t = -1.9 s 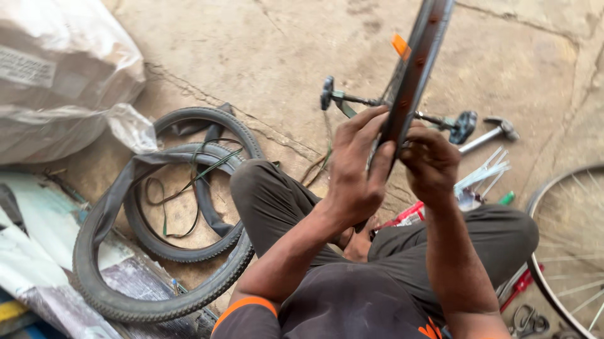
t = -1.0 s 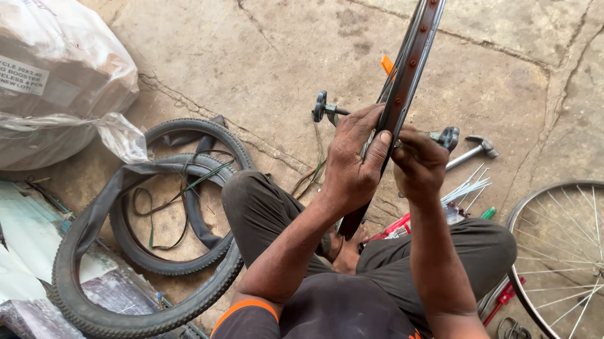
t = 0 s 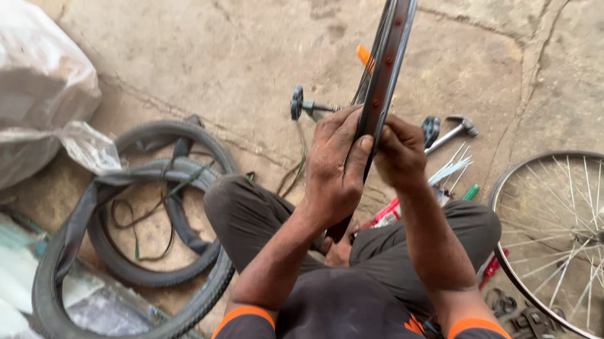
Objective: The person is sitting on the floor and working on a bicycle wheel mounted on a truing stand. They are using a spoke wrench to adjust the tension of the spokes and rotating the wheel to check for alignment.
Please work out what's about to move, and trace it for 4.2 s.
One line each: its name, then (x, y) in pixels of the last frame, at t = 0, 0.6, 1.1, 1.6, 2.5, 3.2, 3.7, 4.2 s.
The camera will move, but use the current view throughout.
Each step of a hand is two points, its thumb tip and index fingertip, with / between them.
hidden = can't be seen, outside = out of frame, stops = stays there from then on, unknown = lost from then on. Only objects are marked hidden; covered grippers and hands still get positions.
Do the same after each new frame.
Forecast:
bicycle wheel with rusty rim and orange reflector: (374, 105) (369, 115) (374, 118) (372, 117) (373, 119) (374, 117) (381, 122) (366, 116)
small metal spoke wrench: hidden hidden hidden (375, 152) hidden hidden hidden (371, 132)
left hand: (364, 141)/(364, 111) (358, 143)/(364, 115) (360, 148)/(364, 123) (359, 147)/(364, 124) (361, 159)/(362, 133) (359, 157)/(358, 135) (363, 165)/(363, 143) (361, 132)/(360, 108)
right hand: (385, 134)/(367, 128) (364, 164)/(355, 132) (352, 142)/(370, 152) (380, 166)/(356, 141) (369, 176)/(351, 148) (359, 177)/(362, 138) (360, 162)/(370, 163) (363, 133)/(369, 122)

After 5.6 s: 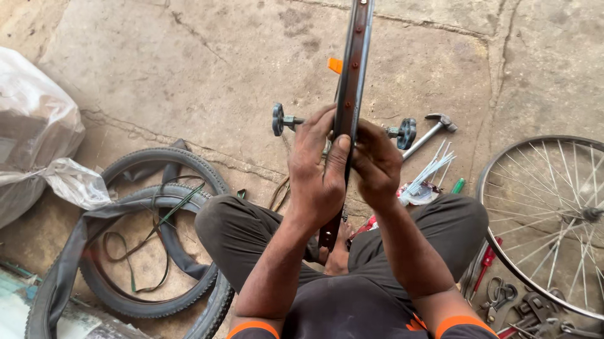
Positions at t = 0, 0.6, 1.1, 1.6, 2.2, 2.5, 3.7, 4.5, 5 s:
left hand: (343, 138)/(340, 108) (337, 146)/(336, 117) (345, 146)/(341, 118) (341, 147)/(338, 120) (342, 148)/(337, 120) (341, 147)/(338, 119) (336, 147)/(330, 122) (337, 132)/(337, 109) (340, 139)/(342, 115)
right hand: (351, 148)/(350, 123) (356, 144)/(343, 129) (340, 141)/(358, 136) (360, 158)/(345, 131) (329, 141)/(340, 135) (351, 162)/(331, 142) (354, 129)/(356, 120) (351, 137)/(350, 122) (358, 133)/(341, 125)

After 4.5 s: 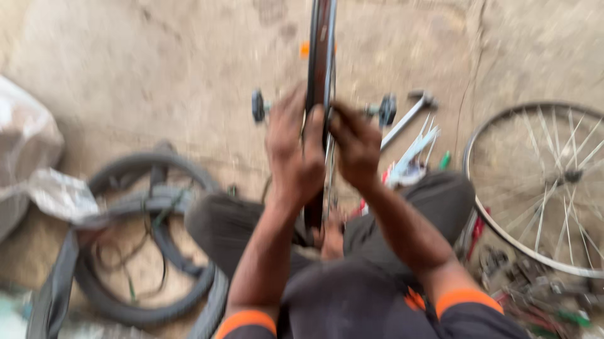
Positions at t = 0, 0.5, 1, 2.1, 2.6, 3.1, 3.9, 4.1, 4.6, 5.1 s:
bicycle wheel with rusty rim and orange reflector: (319, 105) (321, 115) (333, 111) (331, 118) (338, 115) (340, 118) (331, 150) stops
left hand: (314, 122)/(312, 99) (316, 129)/(316, 105) (324, 133)/(321, 106) (325, 148)/(320, 122) (326, 154)/(326, 125) (339, 52)/(328, 9) (302, 198)/(314, 192) (294, 184)/(298, 187) (307, 181)/(309, 182) (299, 188)/(301, 186)
right hand: (331, 128)/(329, 112) (336, 123)/(319, 116) (319, 129)/(337, 127) (313, 143)/(320, 138) (321, 147)/(333, 141) (337, 167)/(342, 160) (373, 160)/(370, 161) (372, 157)/(369, 163) (357, 162)/(353, 164) (343, 177)/(346, 178)

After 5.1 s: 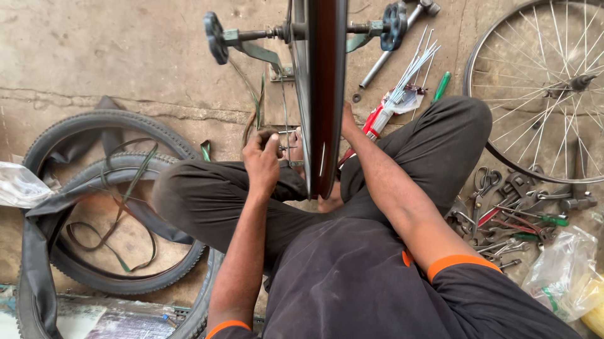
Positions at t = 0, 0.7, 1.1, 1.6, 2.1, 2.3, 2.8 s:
left hand: (276, 137)/(277, 134) (280, 151)/(282, 138) (282, 156)/(284, 144) (286, 162)/(289, 146) (306, 178)/(300, 158) (308, 179)/(301, 161) (308, 178)/(303, 165)

